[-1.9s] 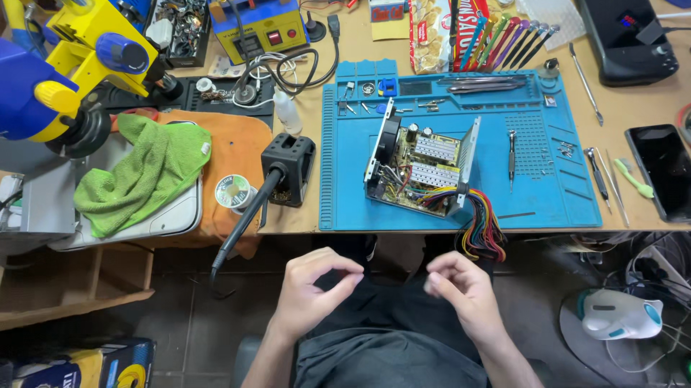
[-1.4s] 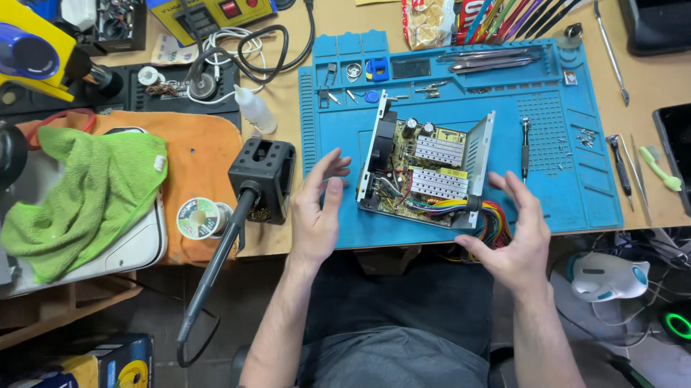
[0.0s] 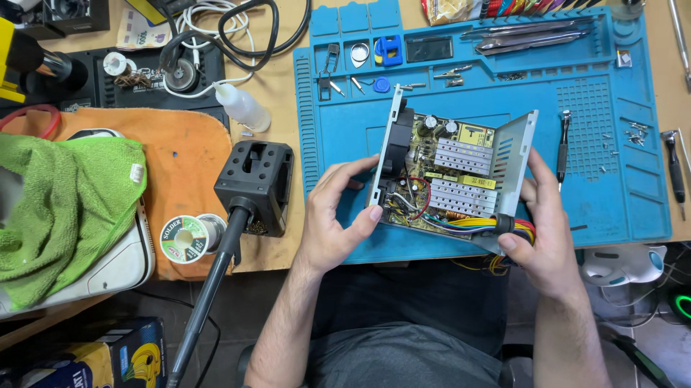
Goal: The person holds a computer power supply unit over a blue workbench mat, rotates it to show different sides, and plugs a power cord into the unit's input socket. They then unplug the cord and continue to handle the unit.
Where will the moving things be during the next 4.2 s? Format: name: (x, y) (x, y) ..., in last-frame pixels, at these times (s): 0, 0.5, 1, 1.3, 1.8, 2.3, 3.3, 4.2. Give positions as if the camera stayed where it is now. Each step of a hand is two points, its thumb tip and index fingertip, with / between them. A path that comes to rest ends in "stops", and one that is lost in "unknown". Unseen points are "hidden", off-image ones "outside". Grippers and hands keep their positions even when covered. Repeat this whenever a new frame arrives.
open computer power supply unit: (451, 172) (454, 177) (459, 190) (460, 191) (459, 194) (457, 192) (450, 185) (452, 191)
left hand: (380, 213)/(379, 167) (378, 223)/(378, 172) (372, 227)/(372, 192) (371, 228)/(372, 196) (370, 232)/(369, 200) (369, 228)/(369, 198) (372, 225)/(369, 194) (372, 221)/(370, 193)
right hand: (505, 242)/(530, 154) (501, 261)/(532, 154) (496, 292)/(544, 173) (495, 297)/(540, 182) (494, 301)/(533, 192) (492, 297)/(526, 192) (432, 238)/(438, 226) (663, 252)/(636, 262)

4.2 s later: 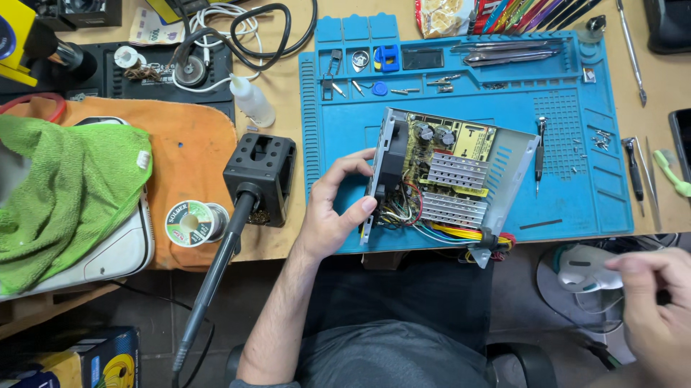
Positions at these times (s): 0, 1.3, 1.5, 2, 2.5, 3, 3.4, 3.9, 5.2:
open computer power supply unit: (446, 181) (445, 168) (446, 169) (446, 170) (444, 170) (447, 162) (457, 151) (457, 140) (468, 152)
left hand: (374, 205)/(372, 182) (382, 201)/(382, 162) (382, 203)/(382, 162) (383, 204)/(383, 154) (375, 210)/(381, 161) (380, 214)/(381, 157) (385, 220)/(380, 155) (391, 221)/(380, 149) (400, 238)/(399, 171)
right hand: (627, 236)/(605, 247) (455, 238)/(492, 195) (459, 239)/(493, 197) (459, 239)/(494, 196) (472, 244)/(499, 194) (517, 205)/(514, 171) (536, 167)/(517, 164) (542, 135)/(532, 162) (560, 188)/(531, 184)

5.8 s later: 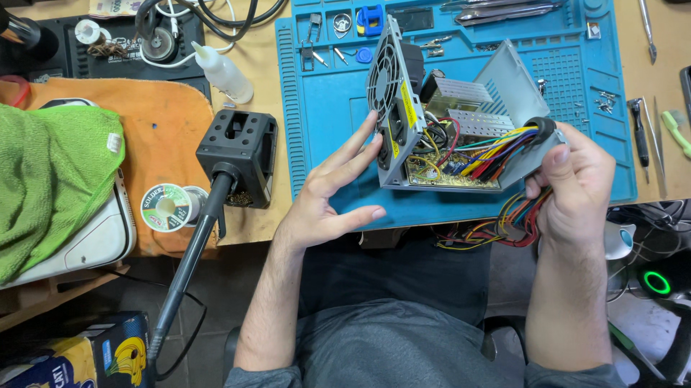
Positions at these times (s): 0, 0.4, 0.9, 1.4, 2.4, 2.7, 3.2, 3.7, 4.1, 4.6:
open computer power supply unit: (458, 122) (453, 112) (450, 105) (448, 109) (425, 131) (426, 133) (440, 134) (432, 150) stops
left hand: (387, 214)/(383, 145) (386, 213)/(376, 139) (385, 211)/(372, 136) (383, 211)/(370, 135) (337, 187)/(325, 107) (356, 190)/(331, 111) (367, 218)/(315, 111) (352, 212)/(326, 119) (364, 219)/(347, 126) (363, 216)/(345, 124)
right hand: (558, 154)/(528, 157) (567, 90)/(563, 141) (563, 72)/(557, 129) (554, 96)/(547, 146) (460, 210)/(468, 183) (478, 191)/(476, 185) (471, 218)/(496, 183) (450, 235)/(472, 212) (452, 239)/(471, 223) (450, 243)/(471, 226)

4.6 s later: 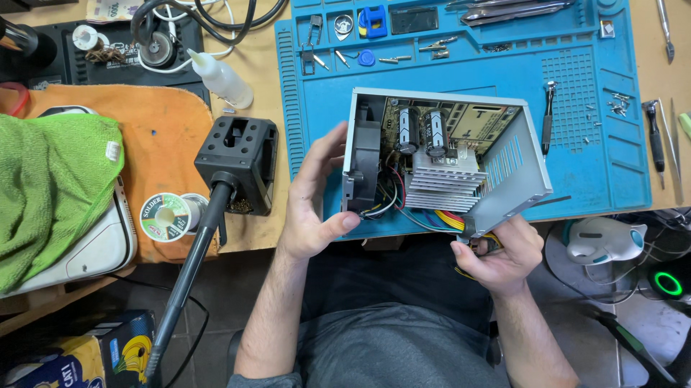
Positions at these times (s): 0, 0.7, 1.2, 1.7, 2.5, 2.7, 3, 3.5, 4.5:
open computer power supply unit: (441, 160) (444, 157) (450, 150) (451, 144) stops
left hand: (364, 229)/(346, 132) (364, 228)/(348, 131) (371, 240)/(353, 132) (381, 248)/(358, 136) (367, 225)/(356, 134) (366, 224)/(355, 134) (366, 226)/(355, 134) (373, 237)/(358, 135) (378, 245)/(360, 139)
right hand: (455, 250)/(477, 234) (463, 249)/(479, 232) (489, 228)/(490, 207) (504, 215)/(501, 187) (492, 225)/(494, 205) (491, 225)/(494, 205) (492, 225)/(494, 206) (497, 222)/(497, 200) (505, 220)/(502, 197)

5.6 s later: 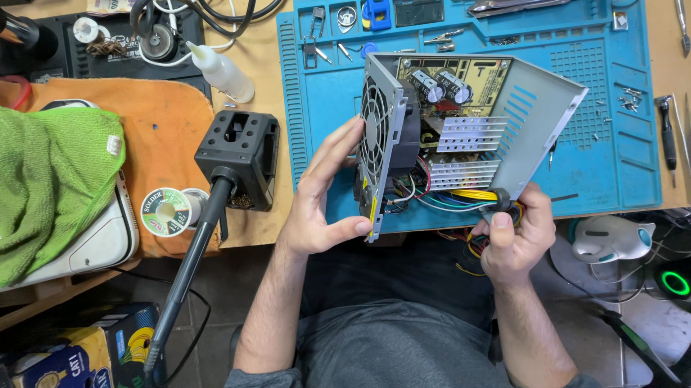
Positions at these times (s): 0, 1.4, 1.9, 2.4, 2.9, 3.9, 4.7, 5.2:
open computer power supply unit: (458, 138) (457, 140) (448, 137) (447, 135) (447, 134) (450, 143) (456, 160) (454, 167)
left hand: (376, 238)/(361, 131) (370, 229)/(359, 130) (363, 213)/(353, 125) (362, 209)/(352, 125) (362, 209)/(352, 126) (360, 223)/(357, 129) (354, 236)/(365, 140) (349, 235)/(363, 144)
right hand: (501, 220)/(505, 196) (493, 221)/(505, 200) (488, 222)/(499, 196) (489, 220)/(500, 192) (488, 220)/(498, 191) (478, 228)/(497, 208) (458, 252)/(487, 233) (456, 254)/(483, 237)

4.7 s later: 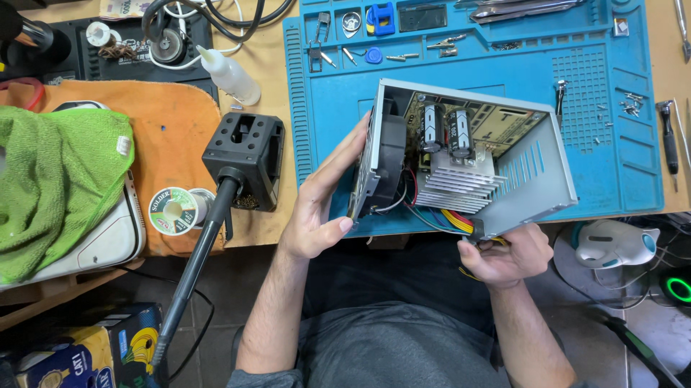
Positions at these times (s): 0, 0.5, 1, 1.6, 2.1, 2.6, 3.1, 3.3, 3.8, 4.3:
open computer power supply unit: (459, 162) (457, 169) (454, 176) (447, 127) (445, 118) (445, 119) (447, 121) (448, 121) (443, 124) (437, 128)
left hand: (358, 234)/(369, 140) (353, 233)/(367, 145) (348, 232)/(369, 148) (370, 225)/(365, 132) (368, 215)/(369, 134) (370, 216)/(370, 135) (371, 214)/(371, 137) (371, 215)/(373, 138) (373, 206)/(367, 133) (370, 203)/(359, 130)
right hand: (460, 253)/(489, 235) (459, 256)/(485, 239) (458, 258)/(487, 245) (523, 187)/(508, 167) (536, 179)/(512, 155) (511, 191)/(513, 157) (517, 191)/(519, 156) (522, 192)/(521, 157) (501, 212)/(518, 170) (494, 213)/(509, 172)

